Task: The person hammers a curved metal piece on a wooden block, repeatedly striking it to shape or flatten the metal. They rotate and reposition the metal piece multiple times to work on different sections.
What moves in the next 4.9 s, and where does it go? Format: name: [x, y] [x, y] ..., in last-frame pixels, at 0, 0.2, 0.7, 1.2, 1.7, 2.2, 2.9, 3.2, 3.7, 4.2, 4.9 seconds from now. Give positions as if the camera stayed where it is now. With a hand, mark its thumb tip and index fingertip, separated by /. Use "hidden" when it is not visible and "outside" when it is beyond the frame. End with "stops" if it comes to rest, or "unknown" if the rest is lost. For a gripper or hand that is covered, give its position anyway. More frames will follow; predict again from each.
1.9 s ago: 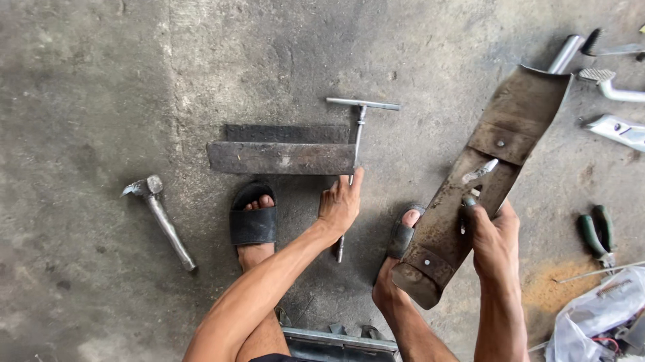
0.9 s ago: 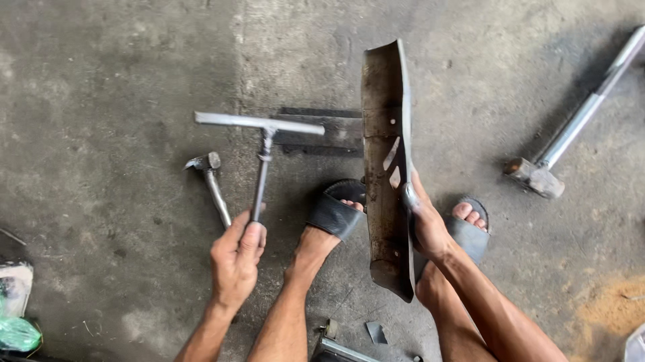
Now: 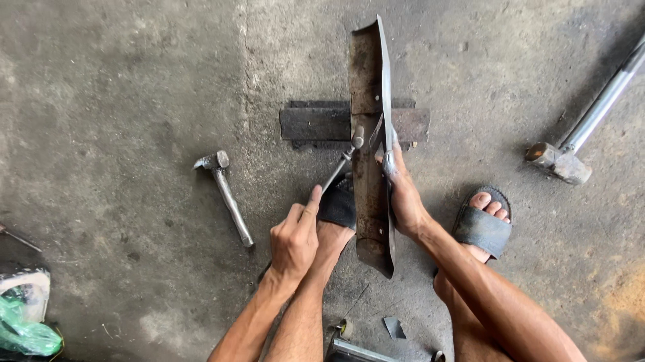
curved rusty metal heat shield: [372, 147] [373, 146] [374, 143] [374, 143] [373, 144] [372, 149] [372, 149] [372, 153] [375, 169] [384, 173] [384, 193]
T-handle socket wrench: [331, 179] [326, 213] [334, 196] [333, 185] [333, 178] [333, 178] [331, 179] [332, 179] [331, 179] [316, 193] [332, 183]
left hand: [311, 212]/[319, 195] [313, 225]/[320, 205] [315, 222]/[321, 202] [316, 215]/[322, 194] [319, 212]/[323, 189] [319, 210]/[324, 187] [318, 212]/[322, 189] [318, 208]/[321, 184] [317, 210]/[321, 186] [310, 226]/[304, 203] [319, 210]/[324, 188]
right hand: [389, 151]/[394, 124] [388, 150]/[395, 122] [389, 150]/[394, 121] [386, 150]/[394, 120] [387, 149]/[393, 119] [380, 153]/[390, 122] [381, 154]/[391, 124] [379, 158]/[390, 126] [383, 174]/[393, 141] [407, 179]/[366, 182] [395, 201]/[396, 168]

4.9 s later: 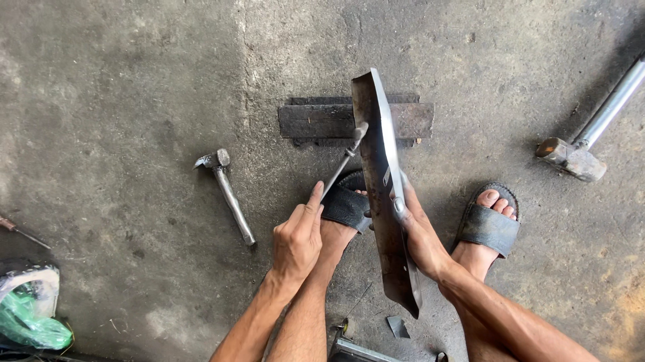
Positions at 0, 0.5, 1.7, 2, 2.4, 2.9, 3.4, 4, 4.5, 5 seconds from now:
curved rusty metal heat shield: [384, 191] [384, 190] [388, 199] [388, 200] [388, 201] [392, 201] [388, 163] [382, 119] [383, 132] [382, 132]
T-handle socket wrench: [332, 181] [333, 183] [332, 189] [329, 196] [330, 180] [326, 191] [322, 189] [336, 173] [336, 185] [335, 189]
left hand: [317, 209]/[322, 186] [321, 211]/[324, 188] [321, 210]/[323, 188] [320, 212]/[322, 189] [319, 209]/[321, 185] [320, 213]/[317, 189] [318, 227]/[310, 202] [320, 202]/[321, 181] [312, 213]/[320, 194] [318, 212]/[322, 191]
right hand: [396, 200]/[397, 165] [392, 201]/[392, 165] [404, 191]/[401, 164] [404, 194]/[399, 165] [404, 196]/[399, 167] [415, 200]/[388, 197] [413, 175]/[390, 181] [400, 135]/[391, 114] [394, 148]/[391, 124] [389, 147]/[388, 122]

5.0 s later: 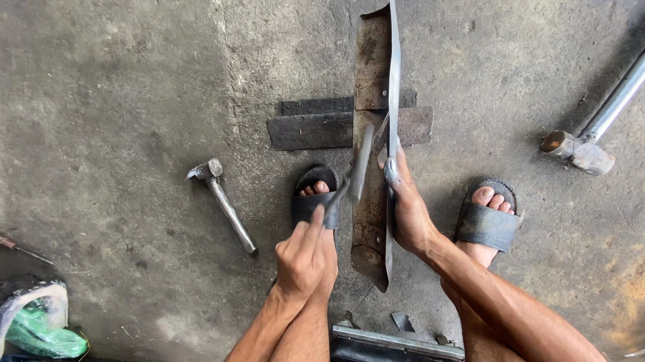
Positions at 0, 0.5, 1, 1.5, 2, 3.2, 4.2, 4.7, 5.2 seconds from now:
curved rusty metal heat shield: [377, 146] [379, 144] [436, 119] [465, 108] [470, 114] [234, 189] [356, 145] [364, 145] [357, 145]
T-handle socket wrench: [331, 203] [333, 190] [244, 196] [245, 185] stops
left hand: [315, 228]/[318, 209] [318, 222]/[317, 201] [257, 209]/[268, 214] [359, 234]/[348, 183] [373, 202]/[380, 183] [260, 189]/[268, 171] [392, 140]/[381, 138] [261, 198]/[252, 196] [241, 201]/[220, 200]
right hand: [385, 165]/[383, 132] [391, 168]/[390, 134] [468, 157]/[422, 163] [488, 152]/[445, 150] [561, 30]/[479, 31] [356, 254]/[355, 190] [434, 156]/[464, 129] [434, 154]/[455, 137] [435, 153]/[457, 137]

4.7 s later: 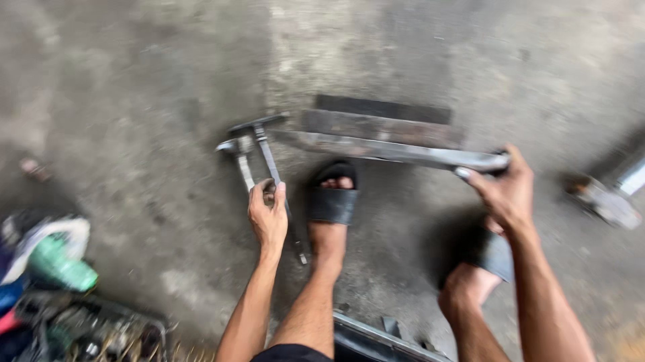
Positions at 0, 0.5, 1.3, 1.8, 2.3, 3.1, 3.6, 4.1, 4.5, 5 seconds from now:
small steel claw hammer: [246, 173] [248, 169] [246, 177] [236, 171] [413, 189] [440, 174] [446, 186] [432, 190] [432, 172] [443, 176]
left hand: [285, 183]/[277, 180] [265, 182]/[245, 177] [274, 191]/[263, 181] [241, 179]/[233, 179] [392, 213]/[394, 175] [417, 194]/[423, 163] [420, 202]/[425, 172] [418, 199]/[422, 169] [414, 191]/[421, 160] [424, 191]/[434, 162]
right hand: [461, 173]/[485, 161] [462, 173]/[487, 161] [471, 173]/[496, 168] stops

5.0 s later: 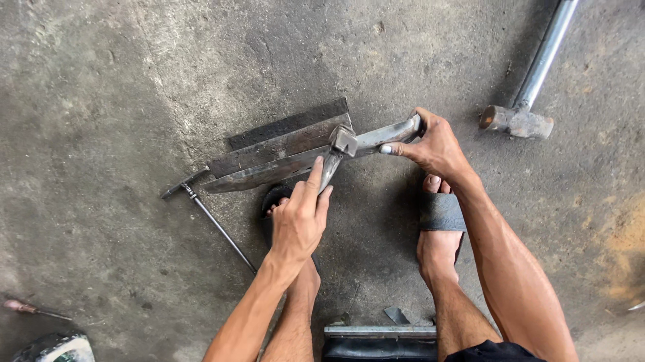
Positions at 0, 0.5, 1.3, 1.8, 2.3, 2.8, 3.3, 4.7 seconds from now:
curved rusty metal heat shield: [312, 161] [312, 161] [318, 153] [320, 155] [317, 156] [314, 159] [278, 167] [276, 168]
small steel claw hammer: [326, 173] [323, 175] [278, 184] [305, 176] [314, 175] [316, 174] [240, 216] [319, 183]
left hand: [331, 189]/[323, 161] [327, 190]/[320, 161] [286, 201]/[268, 169] [310, 195]/[299, 166] [318, 193]/[308, 165] [319, 190]/[308, 160] [252, 233]/[244, 213] [322, 195]/[313, 170]
right hand: [381, 148]/[407, 135] [383, 146]/[409, 133] [386, 143]/[410, 129] [387, 143]/[411, 129] [386, 143]/[411, 129] [387, 145]/[409, 129] [349, 153]/[364, 136] [351, 153]/[361, 141]

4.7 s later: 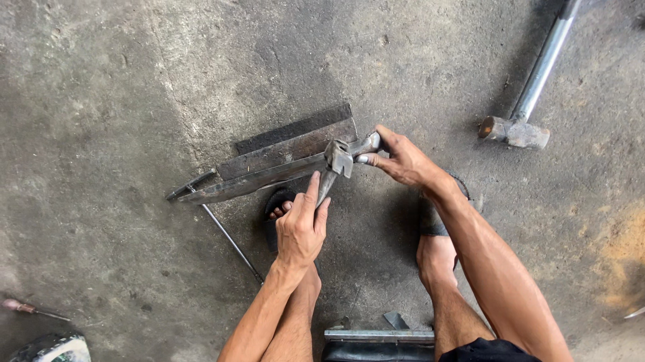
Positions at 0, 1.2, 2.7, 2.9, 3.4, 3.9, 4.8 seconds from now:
curved rusty metal heat shield: [282, 173] [279, 172] [378, 77] [370, 84] [359, 87] [353, 84] [360, 86]
small steel claw hammer: [324, 187] [294, 199] [275, 204] [290, 204] [311, 186] [288, 179] [303, 195]
left hand: [327, 200]/[319, 175] [307, 212]/[286, 194] [291, 219]/[275, 197] [297, 218]/[281, 187] [315, 200]/[301, 173] [296, 197]/[278, 169] [301, 208]/[286, 181]
right hand: [355, 160]/[364, 148] [360, 161]/[368, 153] [402, 36]/[351, 54] [400, 28]/[356, 51] [385, 19]/[340, 48] [368, 30]/[340, 45] [363, 41]/[338, 55]

